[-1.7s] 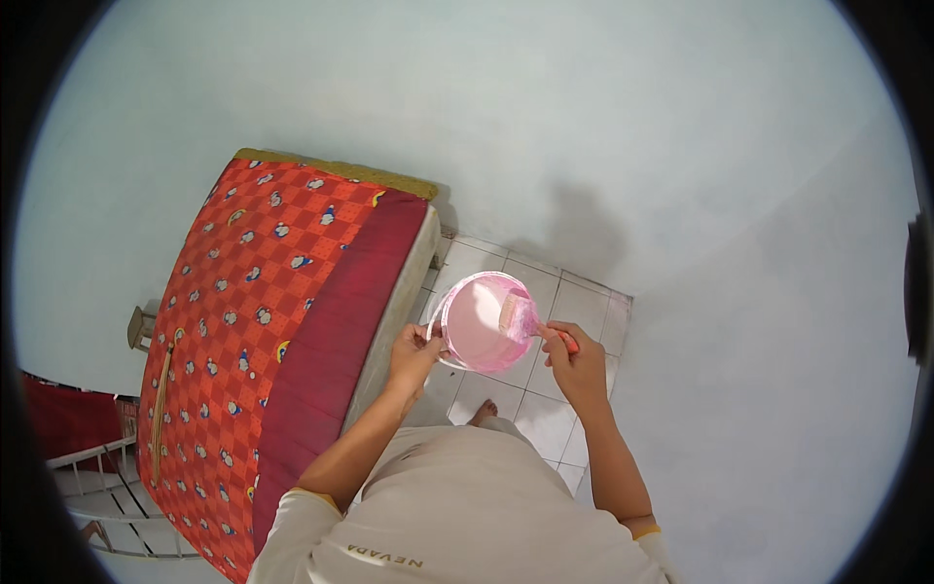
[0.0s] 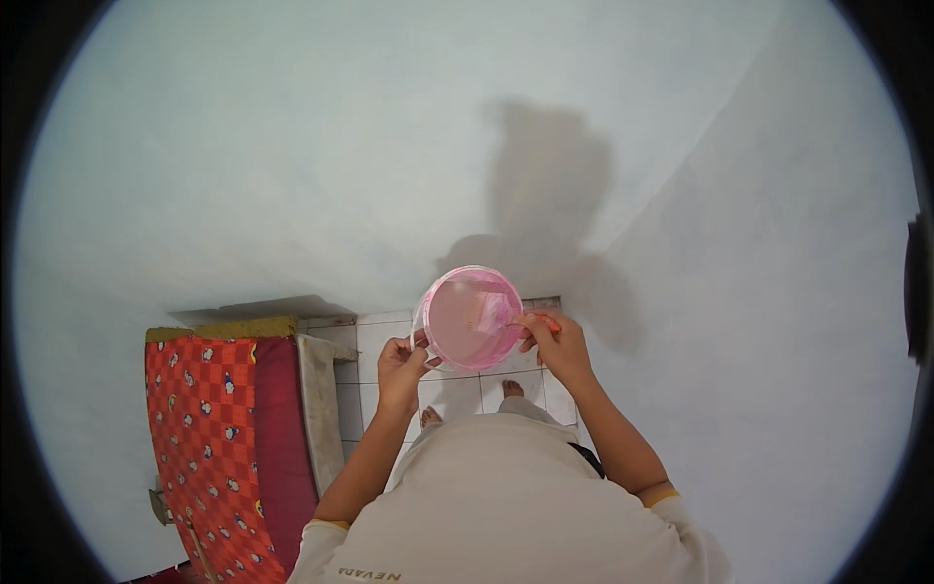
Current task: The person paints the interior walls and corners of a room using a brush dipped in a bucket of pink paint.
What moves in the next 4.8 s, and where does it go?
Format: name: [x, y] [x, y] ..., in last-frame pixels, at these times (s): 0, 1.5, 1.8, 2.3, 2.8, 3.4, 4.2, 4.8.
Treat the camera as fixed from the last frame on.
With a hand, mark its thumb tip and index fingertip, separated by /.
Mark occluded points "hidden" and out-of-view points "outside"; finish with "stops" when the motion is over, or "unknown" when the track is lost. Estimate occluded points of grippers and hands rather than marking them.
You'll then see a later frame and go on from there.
pink paint bucket: [473, 317] [482, 313] [473, 324] [445, 336] [436, 340] stops
paintbrush with orange handle: [502, 317] [510, 314] [567, 261] [608, 186] [585, 222] [607, 209] [617, 223] [674, 187]
left hand: [424, 349]/[417, 345] [433, 341]/[424, 341] [426, 351]/[419, 353] [413, 367]/[406, 368] [403, 370]/[397, 373] stops
right hand: [531, 320]/[524, 317] [554, 344]/[539, 330] [587, 289]/[575, 279] [625, 205]/[611, 200] [594, 227]/[583, 228] [620, 216]/[606, 215] [630, 222]/[615, 221] [696, 199]/[676, 198]

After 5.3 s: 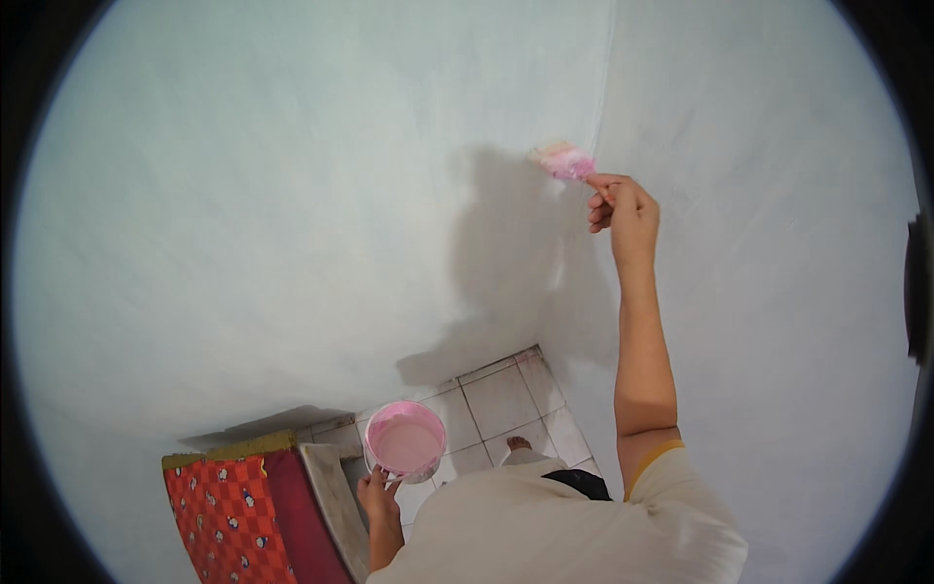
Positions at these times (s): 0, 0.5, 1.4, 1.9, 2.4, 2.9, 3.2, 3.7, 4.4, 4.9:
pink paint bucket: [406, 441] [403, 436] [403, 439] [396, 443] [384, 451] [390, 446] [391, 444] [402, 438] [409, 461] [411, 484]
paintbrush with orange handle: [574, 166] [508, 279] [430, 250] [417, 201] [415, 220] [417, 253] [395, 204] [423, 326] [459, 467] [436, 498]
left hand: [378, 469]/[375, 472] [377, 466]/[376, 472] [383, 470]/[382, 476] [379, 472]/[376, 479] [368, 476]/[366, 485] [371, 471]/[371, 479] [371, 469]/[371, 477] [377, 461]/[375, 467] [377, 470]/[371, 474] [372, 501]/[363, 500]
right hand: [613, 190]/[589, 193] [516, 273]/[506, 282] [440, 247]/[442, 256] [451, 206]/[451, 200] [440, 212]/[435, 205] [440, 247]/[438, 241] [421, 214]/[419, 207] [469, 336]/[461, 318] [489, 488]/[484, 480] [457, 520]/[454, 511]

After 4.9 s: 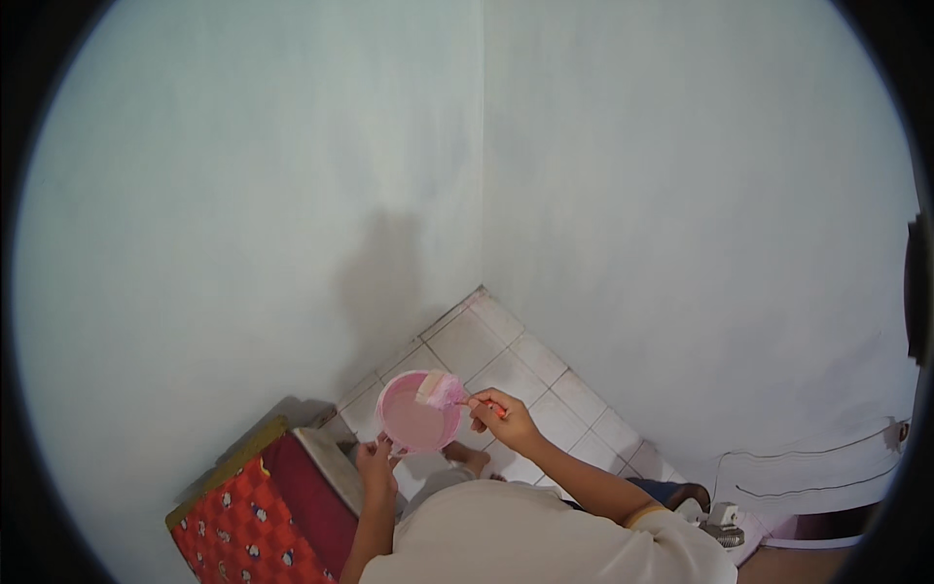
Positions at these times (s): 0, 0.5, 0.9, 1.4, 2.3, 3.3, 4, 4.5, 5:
pink paint bucket: [419, 412] [466, 404] [474, 367] [454, 345] [442, 270] [438, 268] [455, 276] [453, 283] [453, 291]
paintbrush with orange handle: [450, 394] [505, 404] [496, 367] [469, 348] [460, 274] [503, 197] [528, 194] [529, 189] [526, 176]
left hand: [388, 443]/[380, 446] [421, 415]/[415, 417] [432, 376]/[429, 371] [409, 354]/[407, 346] [406, 280]/[404, 275] [408, 269]/[402, 269] [422, 279]/[417, 278] [422, 284]/[418, 283] [420, 293]/[417, 291]
right hand: [476, 408]/[470, 404] [522, 415]/[525, 411] [505, 372]/[513, 373] [476, 347]/[485, 353] [472, 272]/[477, 278] [496, 209]/[493, 219] [527, 200]/[523, 209] [522, 194]/[521, 202] [516, 186]/[515, 192]

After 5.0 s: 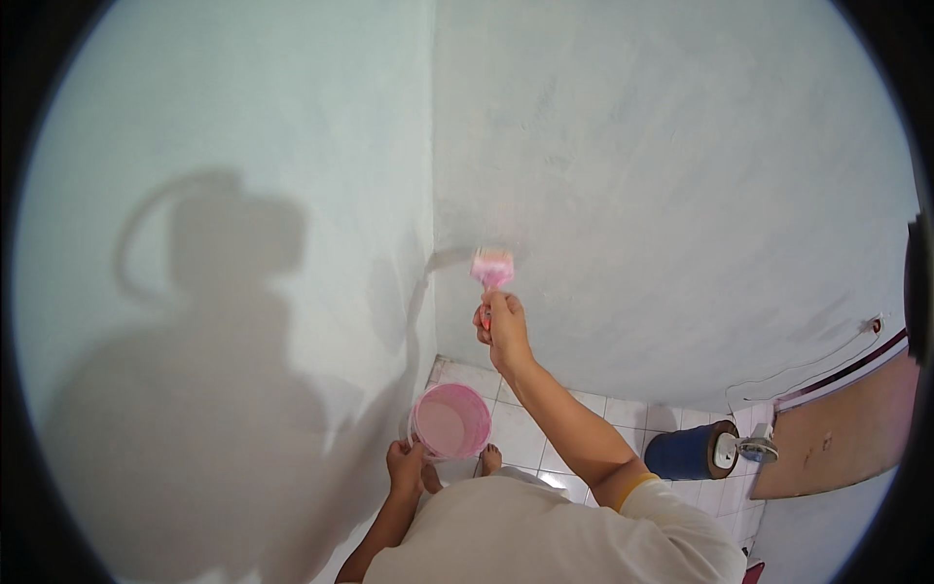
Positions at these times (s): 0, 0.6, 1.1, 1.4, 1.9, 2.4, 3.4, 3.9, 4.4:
pink paint bucket: [451, 420] [452, 420] [455, 419] [457, 418] [461, 414] [456, 416] [466, 401] [472, 396] [471, 392]
paintbrush with orange handle: [493, 273] [461, 279] [473, 252] [469, 229] [460, 267] [444, 226] [471, 396] [476, 391] [490, 394]
left hand: [421, 445]/[414, 443] [423, 443]/[416, 444] [429, 440]/[423, 441] [430, 442]/[424, 443] [434, 437]/[428, 439] [429, 438]/[422, 440] [431, 430]/[426, 426] [433, 425]/[428, 422] [434, 420]/[425, 419]
right hand: [488, 292]/[489, 300] [462, 299]/[464, 301] [481, 255]/[479, 255] [481, 217]/[470, 216] [468, 266]/[460, 269] [459, 227]/[445, 228] [483, 390]/[488, 387] [488, 384]/[494, 382] [533, 399]/[527, 399]

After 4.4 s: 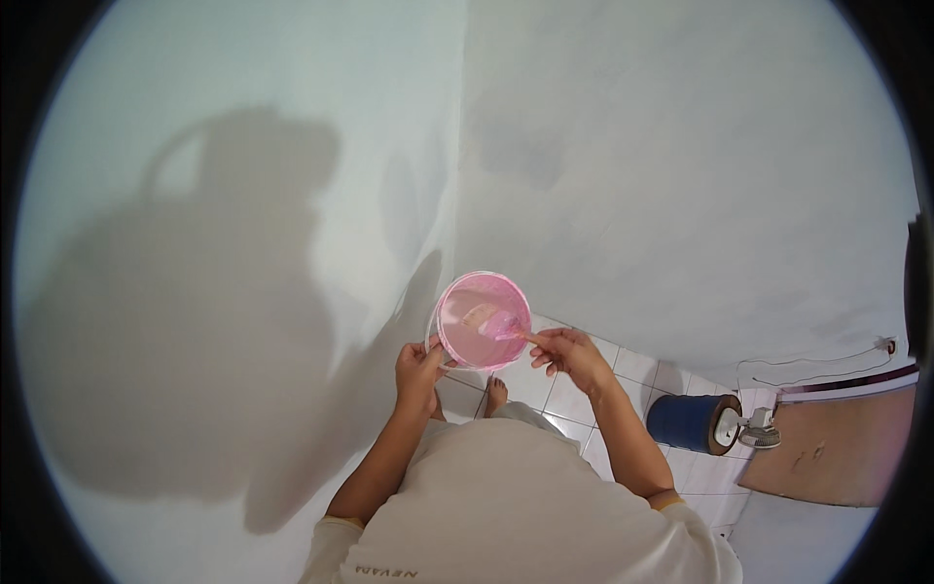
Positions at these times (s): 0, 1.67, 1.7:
paintbrush with orange handle: [502, 326] [532, 197] [535, 192]
right hand: [546, 336]/[539, 336] [526, 207]/[522, 217] [528, 203]/[524, 211]

